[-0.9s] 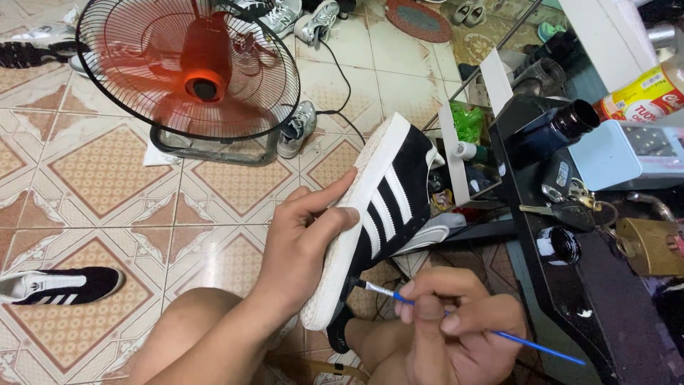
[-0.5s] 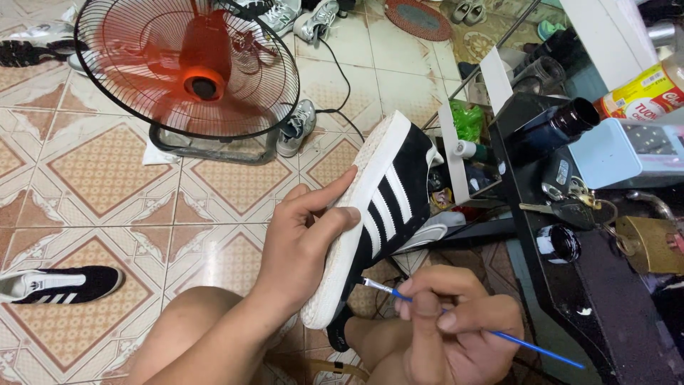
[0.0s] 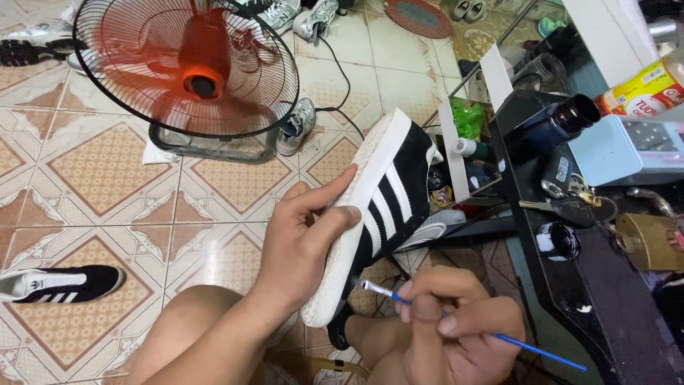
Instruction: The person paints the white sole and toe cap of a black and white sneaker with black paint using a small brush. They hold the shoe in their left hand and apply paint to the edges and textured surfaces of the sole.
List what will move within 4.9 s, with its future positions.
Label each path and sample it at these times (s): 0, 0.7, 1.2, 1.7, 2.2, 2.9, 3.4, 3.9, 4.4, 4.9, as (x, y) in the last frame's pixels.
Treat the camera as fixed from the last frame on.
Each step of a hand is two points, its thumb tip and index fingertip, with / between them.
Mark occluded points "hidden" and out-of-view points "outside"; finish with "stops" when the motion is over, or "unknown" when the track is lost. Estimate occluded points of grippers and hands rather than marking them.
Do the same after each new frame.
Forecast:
black and white striped sneaker: (374, 213) (373, 211) (372, 211) (373, 212) (369, 210) (364, 213) (364, 213) (364, 211) (363, 201) (363, 196)
small blue paintbrush: (467, 324) (458, 325) (459, 329) (461, 337) (481, 333) outside outside outside (465, 333) (439, 317)
left hand: (352, 216)/(355, 172) (348, 211)/(353, 172) (348, 213)/(353, 173) (347, 210)/(354, 172) (336, 202)/(357, 173) (322, 202)/(362, 210) (324, 200)/(361, 210) (325, 200)/(366, 206) (318, 196)/(357, 162) (315, 195)/(354, 158)
right hand: (418, 291)/(456, 308) (410, 298)/(450, 313) (405, 299)/(444, 313) (407, 299)/(447, 320) (435, 304)/(477, 316) outside (642, 228)/(665, 253) outside (457, 308)/(480, 333) (403, 278)/(436, 304)

